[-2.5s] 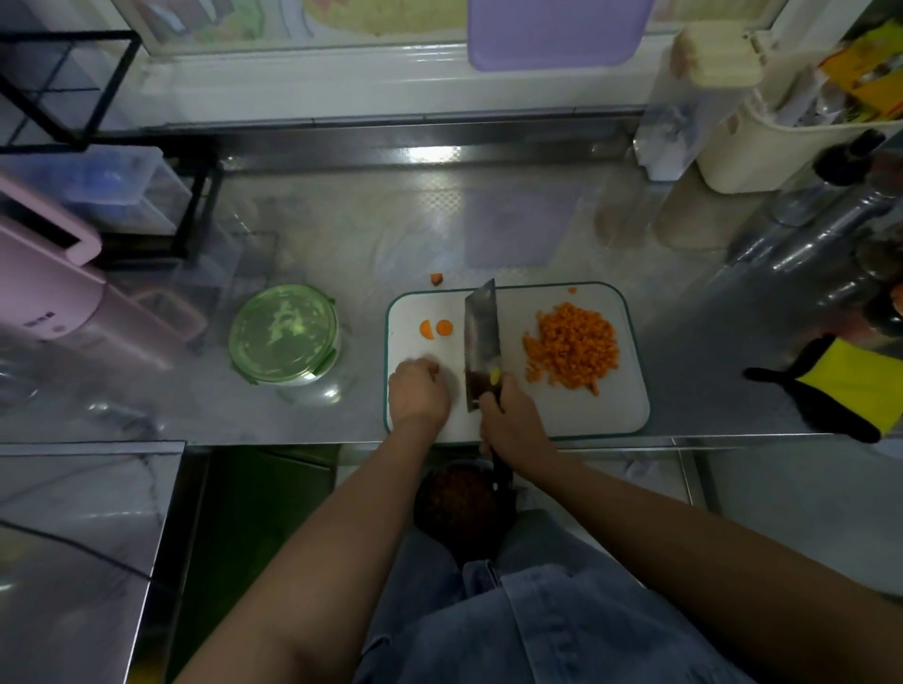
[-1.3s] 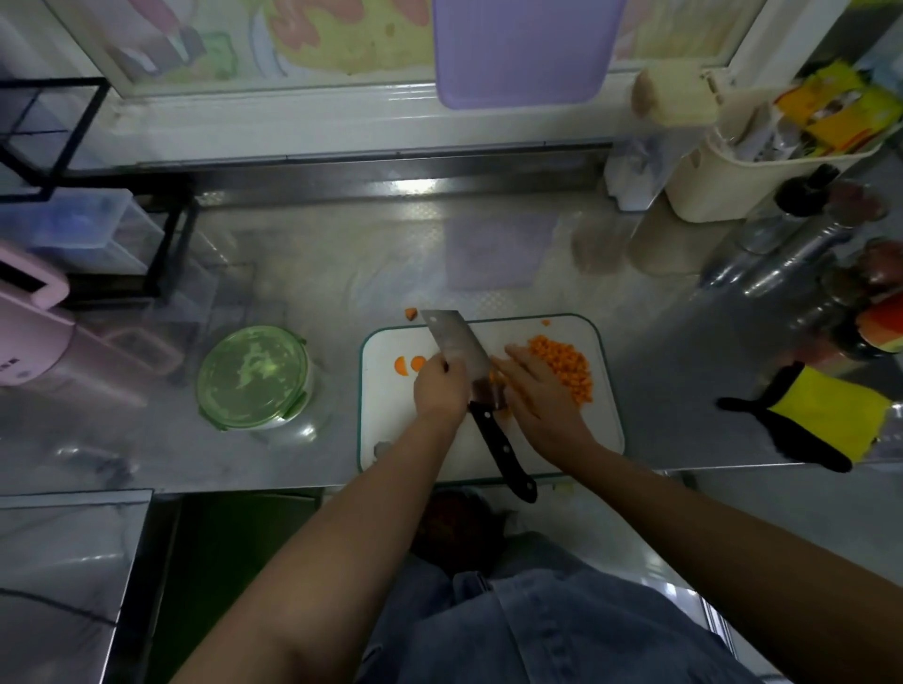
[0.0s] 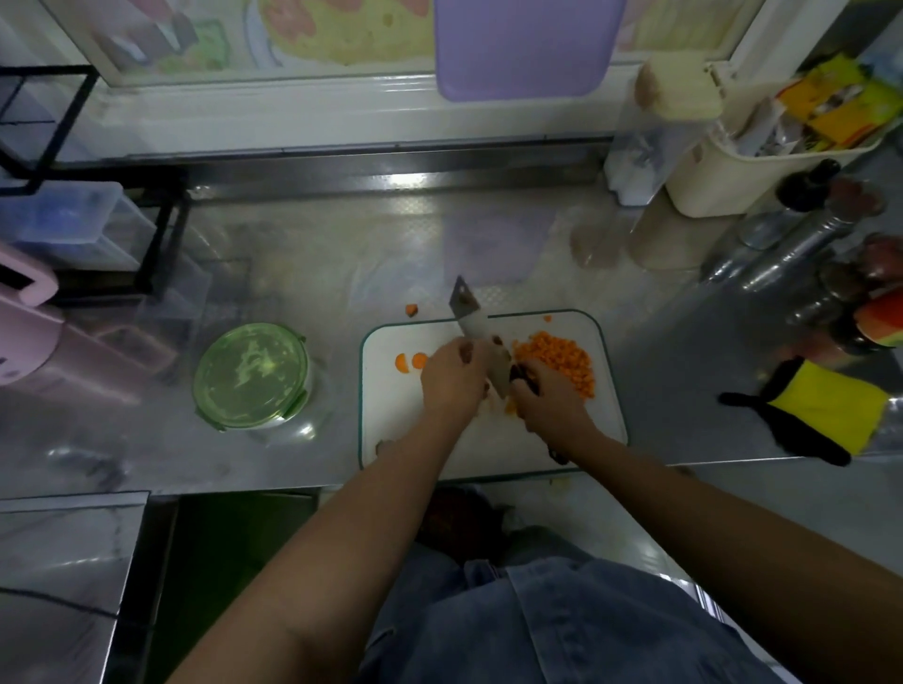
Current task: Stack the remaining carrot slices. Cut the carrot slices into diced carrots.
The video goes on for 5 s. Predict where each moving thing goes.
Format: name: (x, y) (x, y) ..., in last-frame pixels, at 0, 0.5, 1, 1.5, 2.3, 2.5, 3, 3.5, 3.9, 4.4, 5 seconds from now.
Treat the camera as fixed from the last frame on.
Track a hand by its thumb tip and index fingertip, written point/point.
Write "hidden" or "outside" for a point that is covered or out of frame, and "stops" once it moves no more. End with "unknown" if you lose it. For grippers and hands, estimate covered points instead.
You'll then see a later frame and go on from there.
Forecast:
cleaver with black handle: (497, 361) (550, 342) (501, 386) (525, 383) (493, 388) (494, 389) (489, 388) (501, 382) (490, 390) (516, 375) (519, 373)
left hand: (483, 342)/(487, 357) (486, 382)/(490, 382) (429, 364)/(422, 365) (449, 390)/(445, 396) (469, 392)/(468, 396) (471, 392)/(469, 395) (469, 397)/(463, 374) (470, 396)/(462, 379) (466, 394)/(458, 376) (469, 394)/(464, 381) (500, 401)/(498, 378)
right hand: (512, 380)/(509, 381) (557, 362)/(552, 359) (517, 405)/(513, 411) (537, 405)/(543, 402) (505, 415)/(508, 398) (507, 416)/(510, 398) (502, 414)/(504, 390) (510, 406)/(514, 384) (501, 413)/(504, 401) (524, 396)/(531, 383) (531, 398)/(535, 381)

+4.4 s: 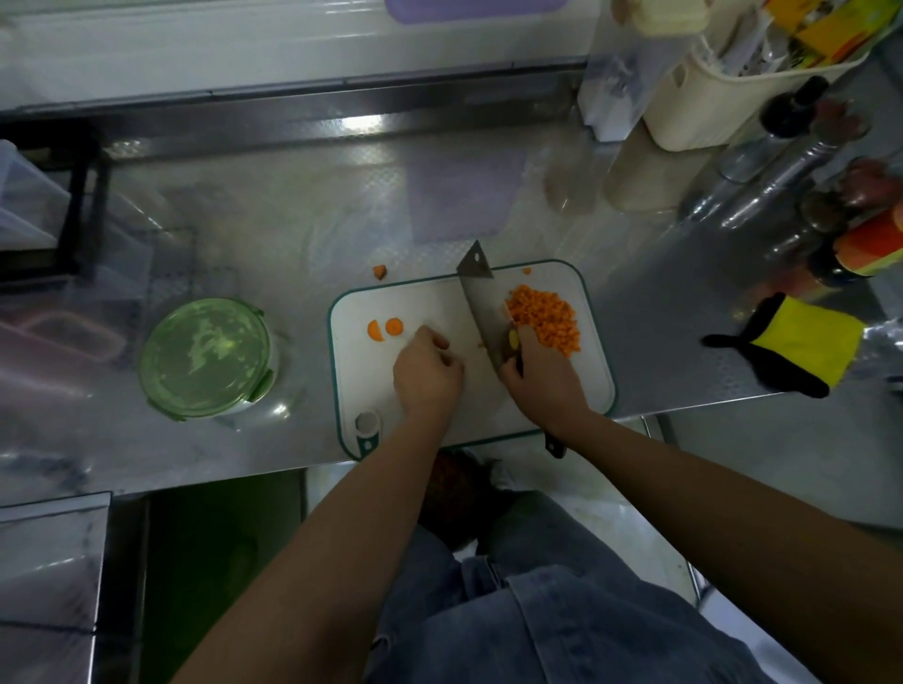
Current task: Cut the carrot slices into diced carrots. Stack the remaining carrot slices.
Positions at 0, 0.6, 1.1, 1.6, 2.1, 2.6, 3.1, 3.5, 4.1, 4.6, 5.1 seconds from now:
cleaver with black handle: (498, 334) (501, 332) (493, 340) (442, 369) (499, 336) (461, 338) (456, 341) (422, 349) (429, 365) (440, 373) (461, 326)
left hand: (450, 358)/(444, 344) (483, 363)/(480, 339) (458, 348)/(460, 354) (388, 387)/(395, 382) (417, 365)/(421, 374) (438, 319)/(453, 339) (433, 322)/(442, 347) (404, 330)/(407, 358) (405, 334)/(414, 347) (382, 385)/(382, 378) (366, 351)/(367, 339)
right hand: (509, 356)/(515, 342) (516, 357)/(518, 339) (508, 360)/(509, 346) (446, 389)/(453, 389) (501, 366)/(516, 360) (499, 350)/(484, 316) (507, 344)/(492, 311) (476, 345)/(473, 316) (426, 380)/(423, 348) (449, 396)/(452, 396) (471, 346)/(474, 341)

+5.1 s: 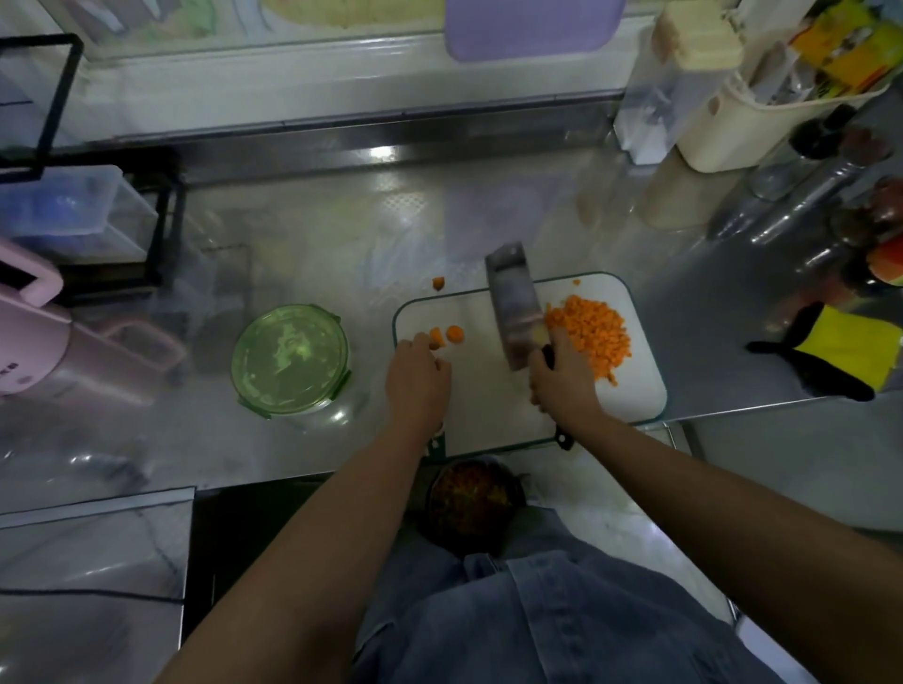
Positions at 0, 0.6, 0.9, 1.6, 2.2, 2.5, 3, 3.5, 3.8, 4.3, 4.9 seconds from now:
cleaver with black handle: (525, 331) (521, 327) (517, 323) (510, 343) (498, 344) (500, 348) (498, 339) (498, 352) (493, 349) (515, 345) (466, 369)
round carrot slice: (454, 334) (455, 330) (488, 348) (491, 366) (492, 366) (491, 369) (493, 367) (489, 369) (489, 368) (491, 367) (481, 360)
left hand: (434, 356)/(432, 345) (456, 328)/(450, 331) (492, 341)/(487, 346) (491, 358)/(481, 377) (496, 355)/(486, 378) (491, 356)/(485, 374) (491, 358)/(485, 374) (487, 360)/(484, 376) (488, 360)/(484, 375) (477, 337)/(479, 371) (439, 336)/(444, 352)
right hand: (534, 350)/(537, 345) (529, 341)/(540, 340) (527, 336)/(535, 341) (524, 361)/(529, 353) (514, 358)/(514, 345) (517, 363)/(518, 351) (512, 355)/(516, 341) (515, 368)/(516, 355) (508, 365)/(511, 354) (529, 365)/(535, 363) (489, 350)/(489, 340)

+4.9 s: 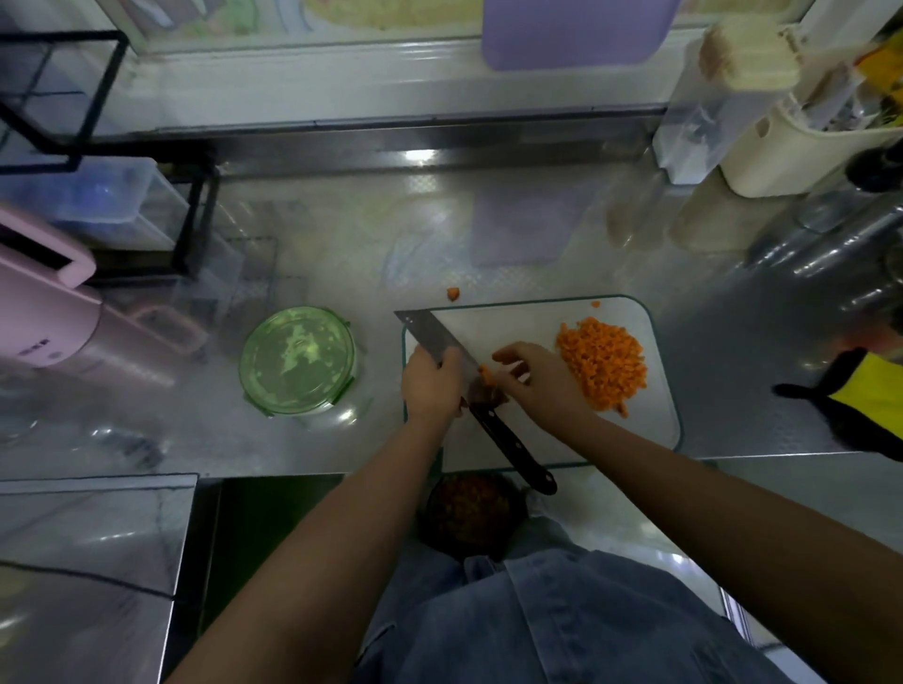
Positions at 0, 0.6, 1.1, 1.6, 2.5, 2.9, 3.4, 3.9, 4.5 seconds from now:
cleaver with black handle: (470, 385) (454, 384) (493, 337) (550, 338) (518, 359) (516, 351) (513, 351) (514, 357) (521, 348)
round carrot slice: (487, 377) (493, 377) (498, 377) (509, 376) (502, 374) (499, 373) (498, 373) (503, 374) hidden
left hand: (446, 350)/(449, 366) (430, 345)/(436, 361) (472, 314)/(473, 310) (503, 377)/(500, 364) (496, 370)/(488, 373) (495, 369)/(489, 375) (497, 369)/(494, 374) (494, 369)/(499, 373) (495, 366)/(502, 370)
right hand: (495, 368)/(497, 357) (498, 368)/(487, 353) (504, 378)/(507, 345) (560, 369)/(561, 379) (527, 380)/(531, 367) (525, 377)/(530, 360) (525, 376)/(527, 366) (524, 379)/(528, 366) (530, 369)/(534, 365)

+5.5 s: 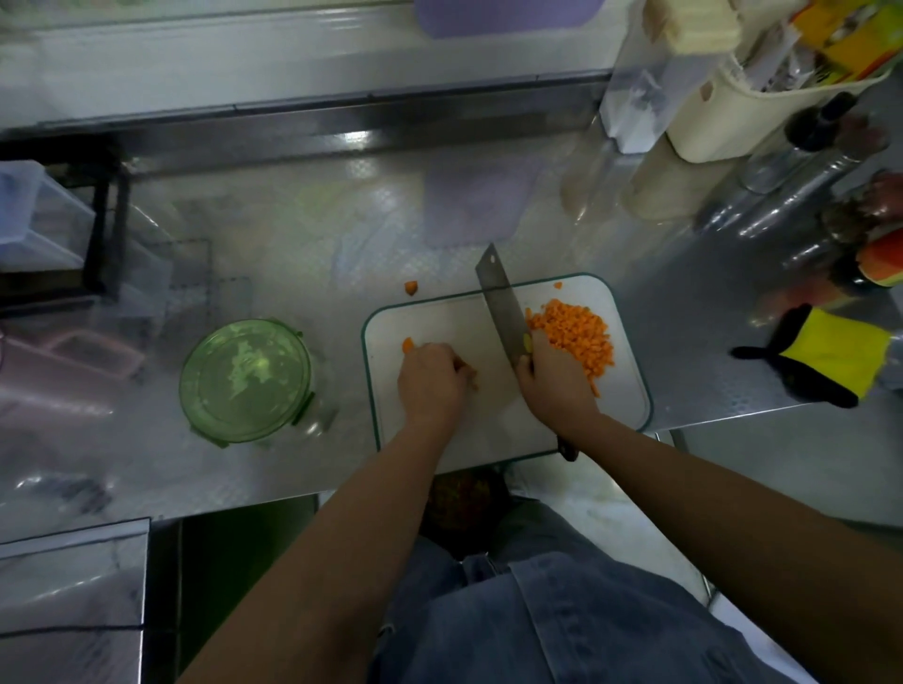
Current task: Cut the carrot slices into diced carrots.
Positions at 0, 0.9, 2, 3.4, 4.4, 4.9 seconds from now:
cleaver with black handle: (515, 336) (524, 348) (485, 363) (493, 362) (480, 365) (479, 370)
half-moon carrot slice: (408, 346) (410, 347) (468, 370) (469, 369) (468, 377) (463, 378)
left hand: (470, 361)/(461, 366) (410, 357)/(404, 343) (462, 365)/(459, 363) (457, 363)/(457, 361) (466, 368)/(456, 372) (458, 366)/(456, 373)
right hand: (525, 355)/(530, 343) (530, 368)/(536, 360) (502, 384)/(504, 373) (501, 385)/(493, 363) (490, 393)/(490, 371) (486, 395)/(488, 382)

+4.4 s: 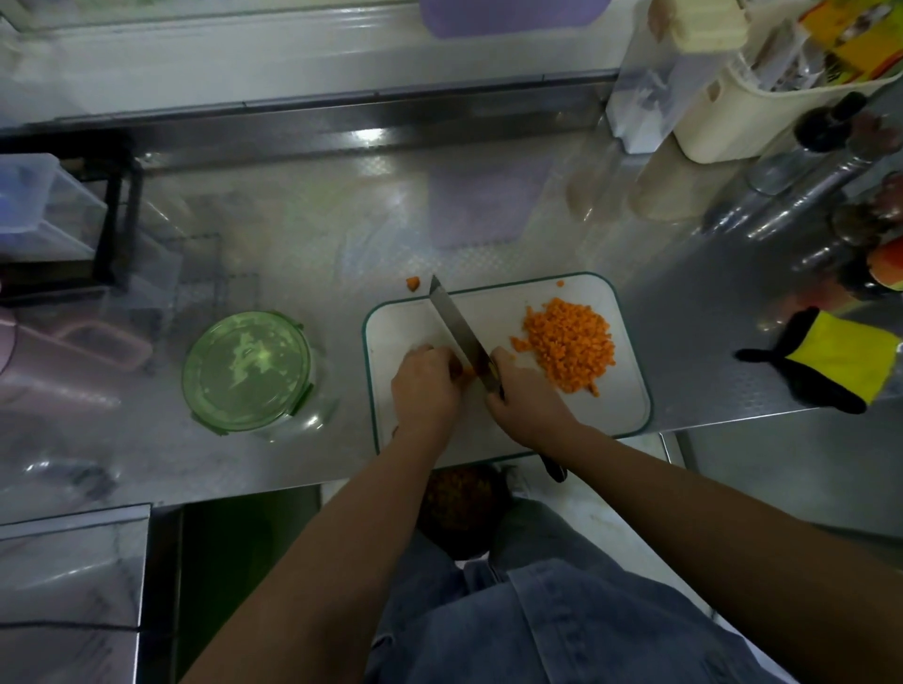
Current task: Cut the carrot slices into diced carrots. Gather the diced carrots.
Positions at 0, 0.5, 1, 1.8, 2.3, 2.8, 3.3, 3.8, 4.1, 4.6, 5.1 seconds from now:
cleaver with black handle: (478, 361) (477, 366) (478, 358) (489, 357) (539, 355) (500, 368) (496, 363) (490, 369) (479, 359) (558, 326) (564, 334)
left hand: (465, 364)/(455, 368) (457, 362)/(454, 369) (460, 365)/(452, 373) (448, 375)/(440, 368) (455, 375)/(453, 384) (491, 351)/(500, 371) (478, 345)/(489, 361) (474, 340)/(479, 365) (467, 338)/(475, 362) (520, 338)/(515, 315) (541, 348)/(510, 320)
right hand: (488, 389)/(489, 368) (484, 391)/(486, 378) (486, 384)/(485, 365) (493, 384)/(495, 360) (537, 380)/(547, 367) (529, 382)/(512, 356) (536, 370)/(519, 326) (518, 351)/(515, 319) (498, 364)/(498, 335) (560, 331)/(562, 352) (565, 338)/(560, 356)

